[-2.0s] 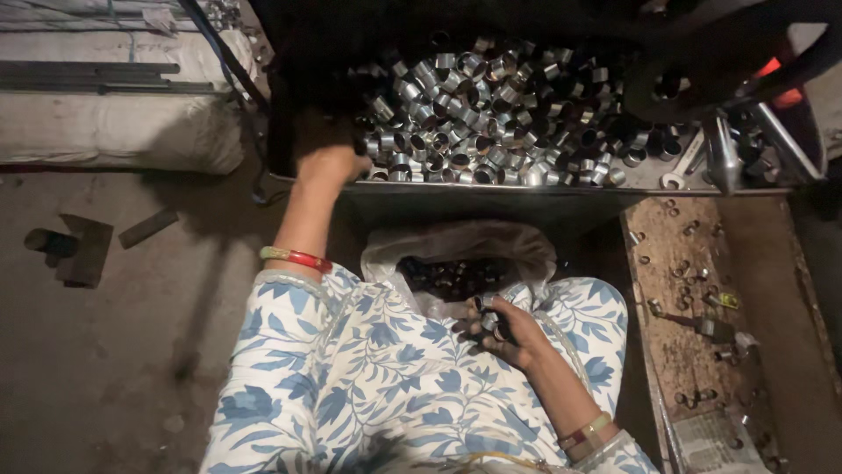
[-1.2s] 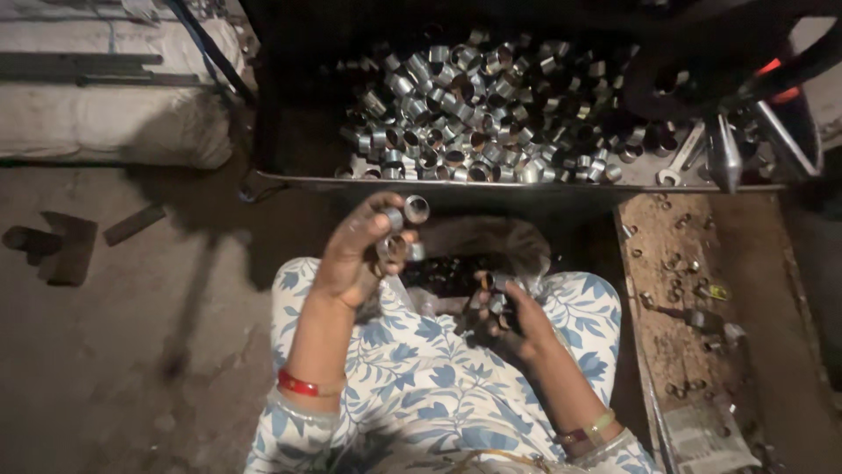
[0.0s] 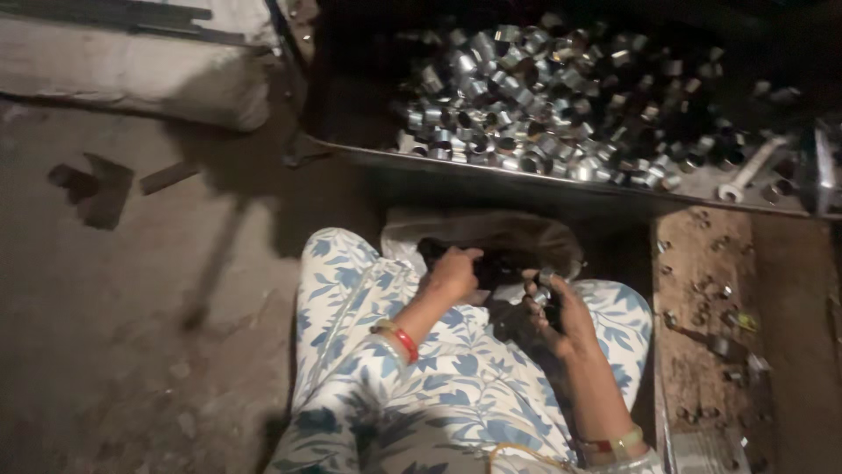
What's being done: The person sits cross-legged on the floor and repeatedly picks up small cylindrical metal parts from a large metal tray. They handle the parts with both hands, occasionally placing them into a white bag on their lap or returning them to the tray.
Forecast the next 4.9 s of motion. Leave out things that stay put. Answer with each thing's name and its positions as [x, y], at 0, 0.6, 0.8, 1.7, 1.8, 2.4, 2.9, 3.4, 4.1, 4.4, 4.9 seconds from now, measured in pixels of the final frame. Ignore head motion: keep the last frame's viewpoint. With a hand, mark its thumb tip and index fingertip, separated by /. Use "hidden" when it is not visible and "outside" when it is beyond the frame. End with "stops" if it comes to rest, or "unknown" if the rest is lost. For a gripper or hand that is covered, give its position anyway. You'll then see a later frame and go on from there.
handful of metal rings: [543, 292] [519, 296] [517, 294] [510, 295] [509, 295] hidden hidden hidden hidden hidden hidden
handful of metal rings: hidden hidden hidden hidden hidden hidden hidden hidden [371, 97] [378, 91] [478, 226]
handful of metal rings: hidden hidden hidden hidden hidden hidden hidden hidden [732, 162] [732, 160] [637, 209]
left hand: [466, 277]/[478, 258] [491, 282]/[492, 260] [503, 287]/[510, 265] [505, 300]/[520, 272] [502, 299]/[519, 273] [436, 174]/[444, 166] [419, 47]/[383, 19] [408, 101]/[391, 102] [385, 88]/[381, 76] [355, 62]/[371, 59] [455, 229]/[481, 200]
right hand: [549, 277]/[530, 276] [520, 280]/[508, 280] [521, 278]/[510, 279] [506, 282]/[497, 275] [505, 282]/[496, 277] [645, 206]/[654, 193] [615, 117]/[668, 85] [624, 142]/[655, 141] [743, 130]/[732, 123] [757, 121]/[744, 113] [666, 193]/[647, 182]

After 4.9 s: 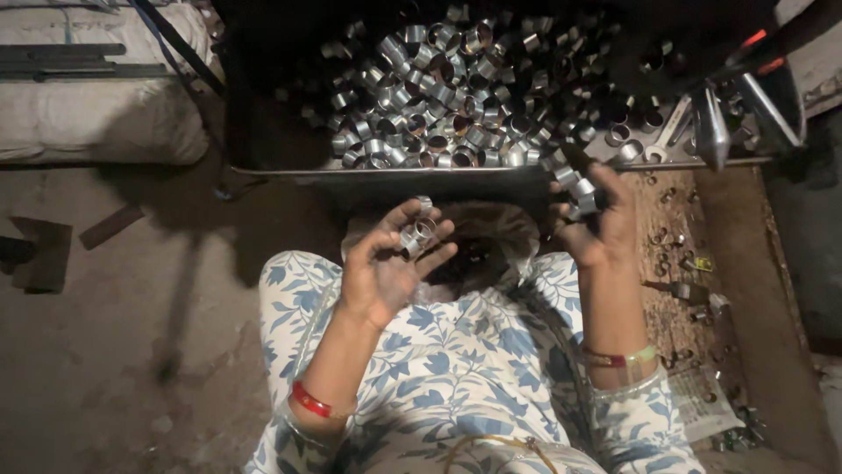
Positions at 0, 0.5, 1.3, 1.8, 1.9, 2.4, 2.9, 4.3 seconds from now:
handful of metal rings: [418, 232] [437, 266] [430, 285] [443, 290] [444, 290] [422, 259] [407, 281] [445, 285]
handful of metal rings: [574, 184] [547, 220] hidden hidden hidden hidden hidden hidden
left hand: [395, 239]/[417, 204] [443, 263]/[441, 250] [426, 257]/[431, 259] [434, 268]/[450, 259] [432, 269]/[448, 258] [430, 265]/[428, 245] [424, 285]/[420, 275] [441, 267]/[449, 261]
right hand: [596, 165]/[579, 156] [569, 193]/[550, 191] [451, 284]/[442, 264] [464, 275]/[464, 247] [469, 267]/[469, 242] [633, 147]/[649, 126] [585, 119]/[625, 107] [466, 276]/[462, 225]

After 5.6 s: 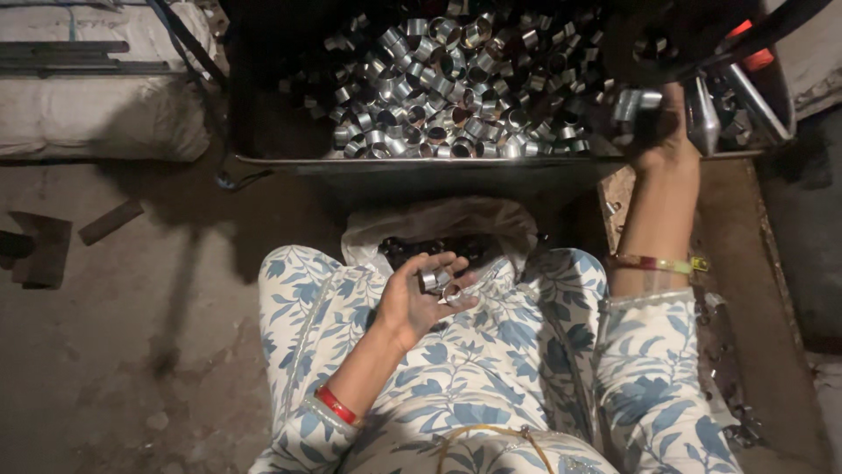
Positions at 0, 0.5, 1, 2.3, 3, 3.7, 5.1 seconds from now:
handful of metal rings: [438, 283] [456, 291] [432, 262] hidden hidden hidden hidden
handful of metal rings: [635, 111] [466, 259] [495, 255] [495, 296] [477, 260] hidden hidden
handful of metal rings: hidden hidden hidden [298, 109] [461, 279] [450, 258] hidden
left hand: [426, 257]/[449, 258] [443, 260]/[464, 261] [446, 259]/[435, 239] [283, 81]/[285, 73] [442, 253]/[465, 253] [426, 239]/[450, 234] [350, 78]/[320, 43]
right hand: [632, 79]/[623, 81] [461, 225]/[456, 211] [513, 231]/[483, 224] [495, 271]/[481, 275] [493, 234]/[486, 220] [497, 238]/[483, 219] [585, 124]/[610, 113]

